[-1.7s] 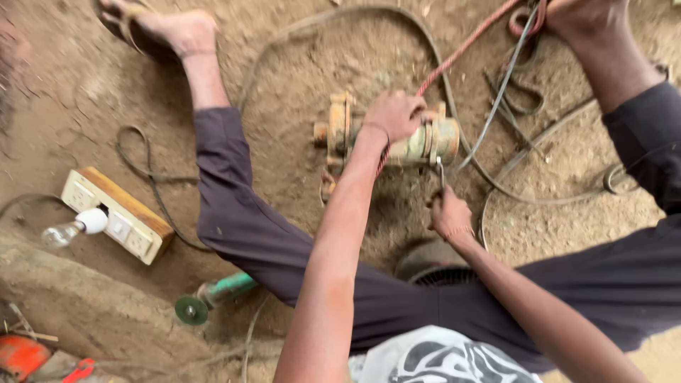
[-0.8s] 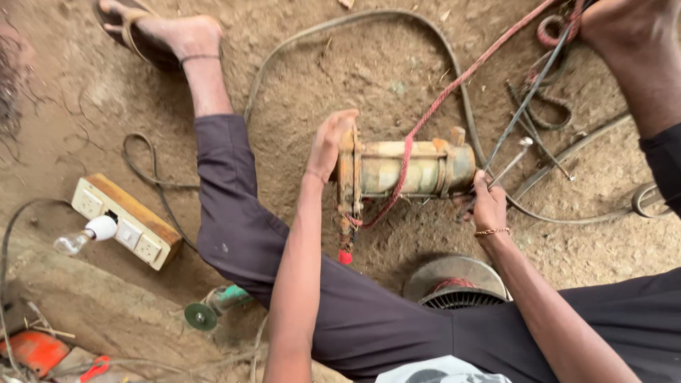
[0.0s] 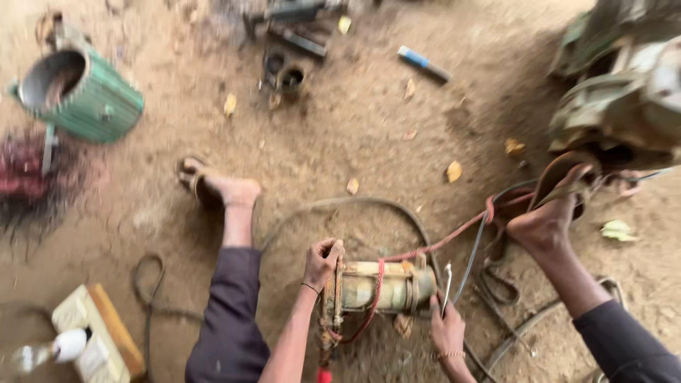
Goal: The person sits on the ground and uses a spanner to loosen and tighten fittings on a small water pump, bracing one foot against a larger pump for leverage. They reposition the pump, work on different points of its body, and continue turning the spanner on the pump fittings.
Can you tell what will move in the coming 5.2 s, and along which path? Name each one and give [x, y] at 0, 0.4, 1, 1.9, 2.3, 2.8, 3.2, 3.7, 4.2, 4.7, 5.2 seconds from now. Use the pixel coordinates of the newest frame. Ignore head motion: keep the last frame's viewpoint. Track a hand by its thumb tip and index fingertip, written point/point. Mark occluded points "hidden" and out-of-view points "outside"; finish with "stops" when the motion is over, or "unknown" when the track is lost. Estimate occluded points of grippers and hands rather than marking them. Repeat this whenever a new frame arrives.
silver spanner: [445, 298] [490, 290] [489, 324] [429, 230] [429, 232] [450, 310] [460, 313] [448, 306] [487, 267] [464, 266] [501, 311]
small rusty water pump: [375, 287] [378, 271] [374, 276] [376, 282] [376, 282] [377, 282] [372, 273] [372, 273] [372, 273] [377, 280] [375, 279]
red rope: [415, 252] [415, 252] [415, 252] [415, 252] [415, 252] [415, 252] [415, 252] [415, 252] [424, 257] [397, 232] [386, 245]
left hand: [339, 243]/[338, 256] [343, 216]/[341, 222] [397, 254]/[389, 257] [400, 264]/[395, 263] [402, 262]/[396, 261] [400, 260]/[396, 258] [392, 258]/[392, 255] [393, 260]/[392, 251] [387, 261]/[385, 254] [331, 243]/[329, 236] [299, 270]/[297, 265]
right hand: [430, 297]/[436, 284] [482, 307]/[488, 289] [487, 310]/[467, 309] [416, 220]/[426, 237] [422, 221]/[429, 238] [442, 323]/[442, 316] [453, 307]/[456, 300] [442, 305]/[444, 300] [478, 275]/[472, 284] [464, 258]/[452, 268] [500, 303]/[484, 306]

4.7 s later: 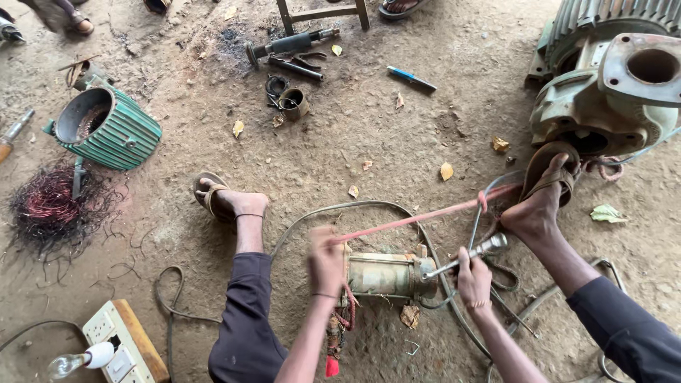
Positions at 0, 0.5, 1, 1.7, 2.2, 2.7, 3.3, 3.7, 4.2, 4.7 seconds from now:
silver spanner: [464, 259] [502, 298] [482, 296] [440, 232] [453, 301] [446, 221] [440, 311] [466, 268] [443, 266] [437, 257]
red rope: [394, 224] [386, 238] [377, 230] [391, 234] stops
left hand: [336, 244]/[334, 237] [308, 271]/[307, 267] [311, 253]/[298, 241] [352, 247]/[341, 239] [353, 248]/[343, 242] [353, 246]/[341, 240] stops
right hand: [463, 251]/[453, 262] [501, 291]/[486, 295] [479, 291]/[469, 291] [431, 218]/[440, 232] [449, 308]/[448, 295] [437, 206]/[441, 216] [425, 297]/[428, 301] [470, 256]/[460, 263] [437, 270]/[433, 260] [427, 265]/[426, 257]

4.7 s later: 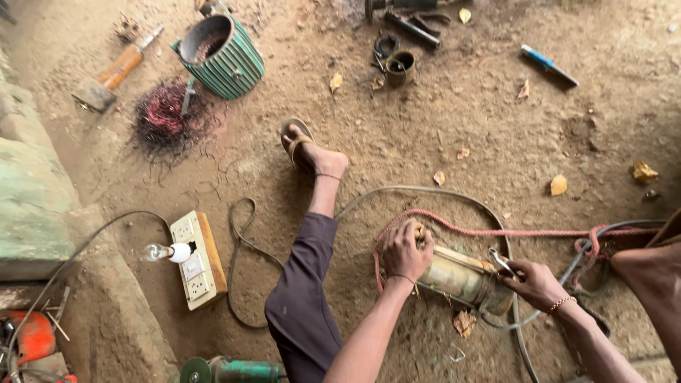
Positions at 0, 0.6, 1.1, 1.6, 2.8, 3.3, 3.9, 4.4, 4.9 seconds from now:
silver spanner: [515, 274] [524, 278] [514, 279] [513, 280] [520, 276] [549, 280] [565, 267] [541, 259] [556, 264]
right hand: [500, 279]/[500, 270] [498, 280]/[494, 260] [499, 280]/[507, 272] [497, 279]/[500, 273] [495, 279]/[502, 275] [559, 262]/[537, 264] [561, 254]/[553, 272] [536, 244]/[540, 258] [553, 257]/[549, 268]

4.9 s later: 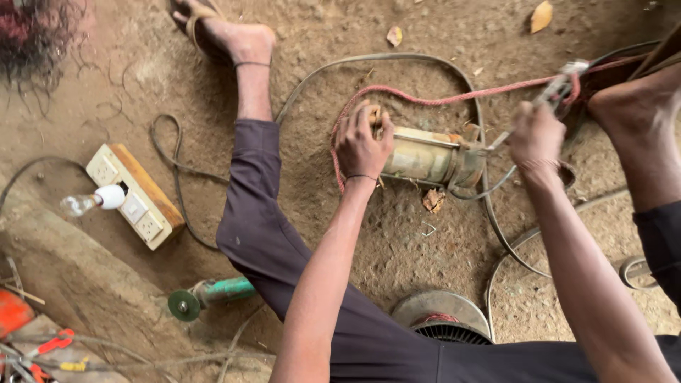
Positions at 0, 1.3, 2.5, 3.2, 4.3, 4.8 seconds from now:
silver spanner: [529, 114] [487, 102] [501, 162] [492, 142] [491, 146] [498, 152]
right hand: [528, 106]/[521, 120] [486, 83]/[491, 103] [463, 146]/[466, 136] stops

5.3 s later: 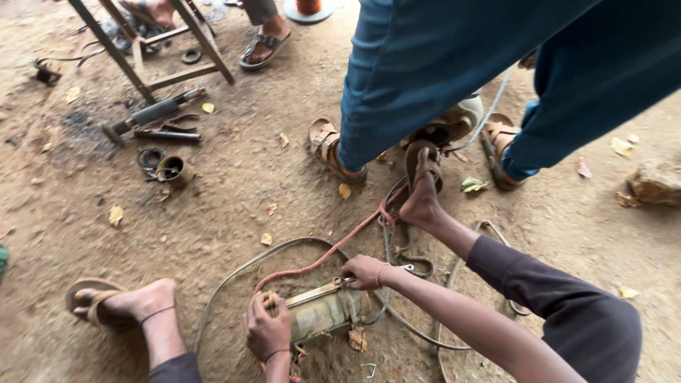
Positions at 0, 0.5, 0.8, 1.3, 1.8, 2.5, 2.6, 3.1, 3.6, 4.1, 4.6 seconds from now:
silver spanner: [375, 274] [364, 265] [361, 271] [362, 276] [379, 262] [383, 262] [381, 259] [358, 244] [388, 303] [351, 253] [405, 296]
right hand: [348, 285]/[348, 278] [347, 290]/[347, 283] [349, 290]/[349, 281] [346, 290]/[347, 281] [372, 244]/[363, 256] [381, 241]/[384, 252] [374, 253]/[377, 261] [352, 247]/[363, 260] [374, 295]/[374, 299] [342, 250]/[355, 259] [389, 288]/[389, 290]

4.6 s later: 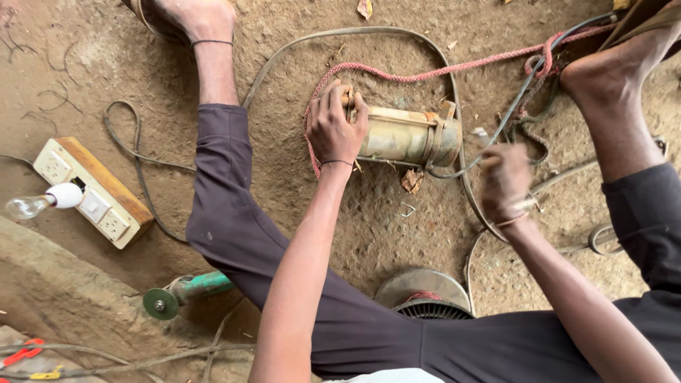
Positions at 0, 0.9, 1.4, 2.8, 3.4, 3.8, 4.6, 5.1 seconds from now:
silver spanner: [502, 170] [486, 82] [486, 141] [466, 114] [455, 121] [460, 127] [451, 121] [452, 124]
small rusty water pump: [395, 135] [390, 134] [396, 130] [382, 127] [388, 133] stops
left hand: [355, 97]/[345, 88] [355, 96]/[344, 87] [360, 92]/[345, 76] [360, 87]/[351, 84] [364, 93]/[353, 87] [378, 96]/[368, 88] [357, 94]/[350, 88] [358, 96]/[351, 87]
right hand: [490, 152]/[488, 152] [469, 90]/[467, 107] [480, 136]/[483, 131] [436, 123]/[435, 108] [433, 125]/[433, 117] [436, 137]/[437, 114] [440, 128]/[447, 120] [437, 127]/[440, 120]

